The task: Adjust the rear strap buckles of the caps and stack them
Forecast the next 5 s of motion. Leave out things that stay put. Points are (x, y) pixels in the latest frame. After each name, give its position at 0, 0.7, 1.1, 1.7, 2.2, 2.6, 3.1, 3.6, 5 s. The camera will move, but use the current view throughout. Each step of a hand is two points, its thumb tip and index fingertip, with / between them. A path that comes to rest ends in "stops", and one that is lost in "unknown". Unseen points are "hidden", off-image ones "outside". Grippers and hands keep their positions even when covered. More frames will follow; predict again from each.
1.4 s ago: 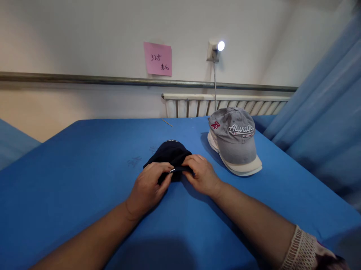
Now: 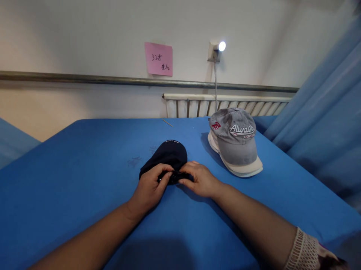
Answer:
left hand: (170, 172)/(173, 171) (174, 181)/(180, 180) (169, 174)/(173, 172) (166, 181)/(170, 174) (170, 172)/(168, 173) (170, 173)/(164, 182) (170, 175)/(163, 182) (173, 171)/(167, 181) (172, 168)/(164, 179)
right hand: (180, 181)/(178, 177) (174, 193)/(177, 185) (178, 181)/(178, 174) (180, 175)/(180, 172) (180, 175)/(181, 173) (180, 178)/(179, 175) (180, 179)/(177, 178) (179, 180)/(177, 178) (183, 175)/(178, 176)

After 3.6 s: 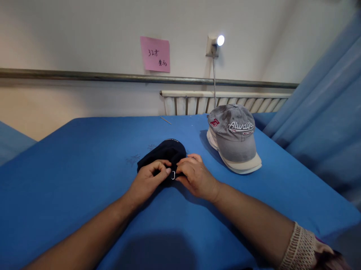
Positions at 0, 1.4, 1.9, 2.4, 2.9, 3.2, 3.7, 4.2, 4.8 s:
left hand: (171, 169)/(165, 179) (170, 166)/(162, 177) (170, 167)/(160, 177) (167, 169)/(157, 179) (166, 171)/(156, 179) (168, 166)/(163, 175) (168, 166)/(163, 173) (169, 170)/(172, 168) (170, 173)/(172, 167)
right hand: (177, 178)/(176, 175) (182, 173)/(176, 174) (179, 178)/(177, 170) (181, 178)/(176, 175) (179, 177)/(174, 176) (180, 173)/(175, 170) (181, 175)/(174, 172) (183, 169)/(177, 168) (185, 169)/(182, 167)

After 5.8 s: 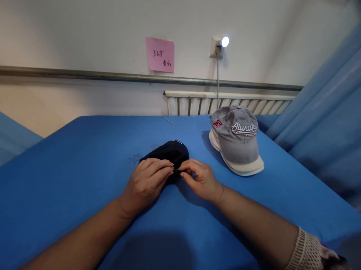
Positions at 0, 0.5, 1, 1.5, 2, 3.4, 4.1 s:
left hand: (169, 174)/(176, 172) (170, 178)/(173, 167) (169, 178)/(174, 170) (164, 175)/(169, 173) (164, 177)/(172, 173) (170, 175)/(175, 170) (175, 175)/(172, 181)
right hand: (183, 173)/(178, 172) (186, 175)/(181, 176) (186, 178)/(179, 179) (183, 180)/(177, 180) (184, 181)/(176, 181) (182, 174)/(178, 173) (178, 177)/(179, 181)

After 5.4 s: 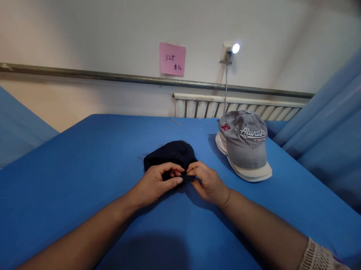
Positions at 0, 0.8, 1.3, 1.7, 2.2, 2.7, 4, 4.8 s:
left hand: (183, 179)/(185, 175) (176, 169)/(171, 175) (179, 171)/(176, 176) (178, 172)/(180, 173) (176, 174)/(182, 175) (178, 177)/(180, 179) (184, 180)/(179, 176) (184, 174)/(180, 173)
right hand: (193, 179)/(187, 179) (193, 179)/(184, 182) (193, 177)/(184, 179) (193, 174)/(186, 177) (192, 175)/(186, 179) (191, 178)/(184, 182) (185, 174)/(187, 176) (185, 178)/(184, 180)

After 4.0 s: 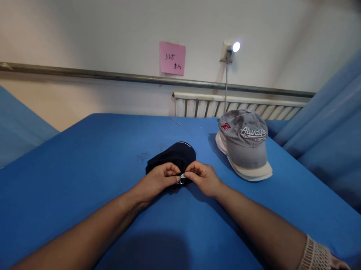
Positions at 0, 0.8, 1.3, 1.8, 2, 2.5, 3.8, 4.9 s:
left hand: (184, 179)/(179, 175) (184, 173)/(180, 172) (182, 171)/(178, 173) (183, 171)/(178, 172) (181, 168)/(176, 169) (181, 168)/(176, 168) (173, 170)/(176, 166) (170, 172)/(174, 163)
right hand: (185, 173)/(186, 175) (185, 177)/(184, 179) (184, 176)/(184, 178) (184, 176)/(185, 177) (183, 175)/(183, 175) (183, 174)/(183, 174) (191, 172)/(189, 174) (195, 178)/(188, 176)

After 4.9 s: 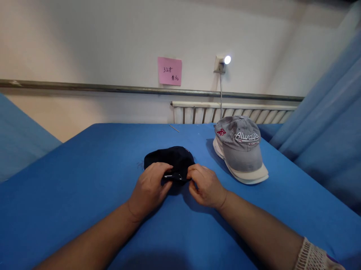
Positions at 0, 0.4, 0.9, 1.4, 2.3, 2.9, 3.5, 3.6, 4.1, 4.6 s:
left hand: (169, 178)/(174, 169) (172, 184)/(176, 185) (175, 184)/(182, 179) (178, 184)/(186, 177) (177, 175)/(176, 176) (181, 184)/(177, 183) (182, 177)/(176, 189) (181, 174)/(175, 188) (177, 168)/(171, 185) (184, 176)/(178, 185)
right hand: (193, 183)/(187, 181) (199, 177)/(193, 177) (199, 179)/(194, 178) (200, 177)/(195, 177) (188, 184)/(187, 173) (191, 181)/(186, 178) (191, 179)/(187, 177) (192, 178)/(186, 177) (189, 177)/(186, 175) (191, 176)/(188, 173)

